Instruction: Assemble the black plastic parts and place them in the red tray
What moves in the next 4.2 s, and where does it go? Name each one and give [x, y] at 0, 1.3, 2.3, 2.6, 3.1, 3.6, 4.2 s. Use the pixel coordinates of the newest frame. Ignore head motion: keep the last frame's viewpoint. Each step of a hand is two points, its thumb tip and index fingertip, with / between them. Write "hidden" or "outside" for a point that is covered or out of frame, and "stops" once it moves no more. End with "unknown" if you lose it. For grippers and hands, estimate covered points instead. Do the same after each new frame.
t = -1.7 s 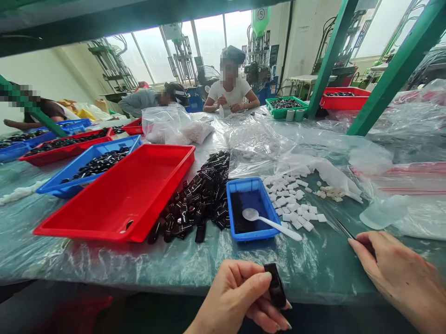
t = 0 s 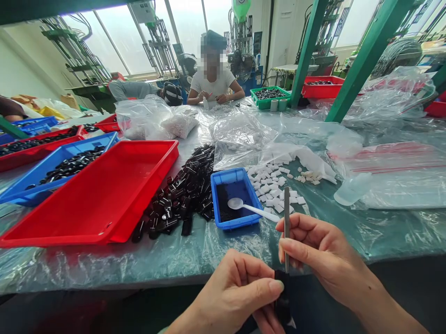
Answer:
black plastic shell: [282, 293] [279, 296] [259, 263] stops
metal tweezers: [287, 229] [332, 199] [296, 199] stops
white plastic spoon: [252, 209] [252, 209] [237, 206] stops
left hand: [292, 278]/[288, 309] [287, 289]/[289, 312] [256, 270]/[265, 269] stops
right hand: [278, 235]/[276, 232] [320, 203]/[320, 196] [258, 207]/[247, 209] [260, 210]/[250, 212] stops

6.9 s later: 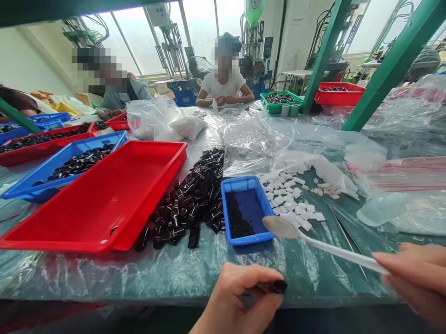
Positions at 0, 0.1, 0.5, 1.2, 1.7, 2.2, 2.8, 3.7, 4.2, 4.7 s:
black plastic shell: [277, 287] [283, 297] [292, 304] [292, 296] [297, 281] [301, 286] [304, 279] [297, 279] [297, 280] [300, 282]
white plastic spoon: hidden [295, 220] [262, 217] stops
small white insert pad: hidden hidden hidden [298, 223] [308, 222] [312, 226] [326, 275] [317, 278] [311, 278] [313, 282]
left hand: [276, 295]/[288, 290] [279, 299]/[294, 294] [287, 303]/[310, 302] [287, 292]/[303, 295] [303, 279]/[306, 286] [310, 275]/[300, 274] [306, 288]/[317, 293] [309, 288]/[319, 302] [312, 289]/[318, 298] [314, 288]/[320, 294]

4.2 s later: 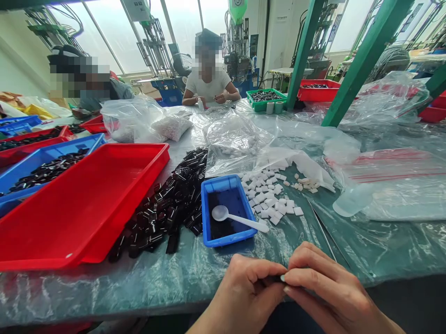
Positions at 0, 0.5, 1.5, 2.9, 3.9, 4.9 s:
translucent glue bottle: [351, 201] [351, 201] [349, 208] [315, 259] [308, 255] [317, 252]
left hand: [286, 286]/[293, 295] [288, 285]/[294, 291] [285, 283]/[292, 286] [284, 283]/[292, 286] [286, 285]/[293, 303] [284, 286]/[294, 285]
right hand: [295, 282]/[289, 293] [292, 283]/[289, 296] [333, 209]/[335, 198] [328, 262]/[297, 248] [329, 266]/[291, 249] [331, 252]/[299, 247]

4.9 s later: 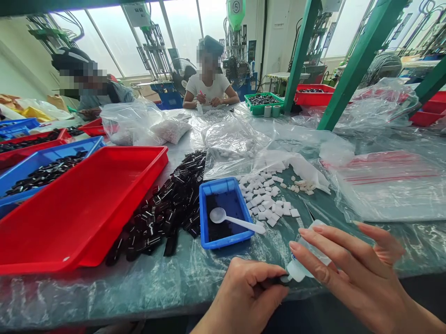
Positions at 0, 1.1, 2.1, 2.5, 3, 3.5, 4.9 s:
black plastic shell: [277, 280] [276, 275] [278, 277] [279, 277] [275, 277] [275, 278] [274, 269]
translucent glue bottle: [310, 252] [349, 207] stops
small white insert pad: hidden hidden [286, 183] [296, 262] [283, 274] [283, 276] [283, 265]
left hand: [281, 287]/[291, 286] [281, 280]/[288, 277] [279, 281]/[288, 277] [281, 279]/[291, 283] [284, 280]/[295, 299] [285, 281]/[295, 300] [279, 278]/[291, 282]
right hand: [325, 253]/[294, 248] [340, 214]/[366, 190] [281, 186]/[284, 187] [298, 261]/[302, 268] [291, 278]/[276, 281] [292, 278]/[273, 272] [295, 268]/[278, 269]

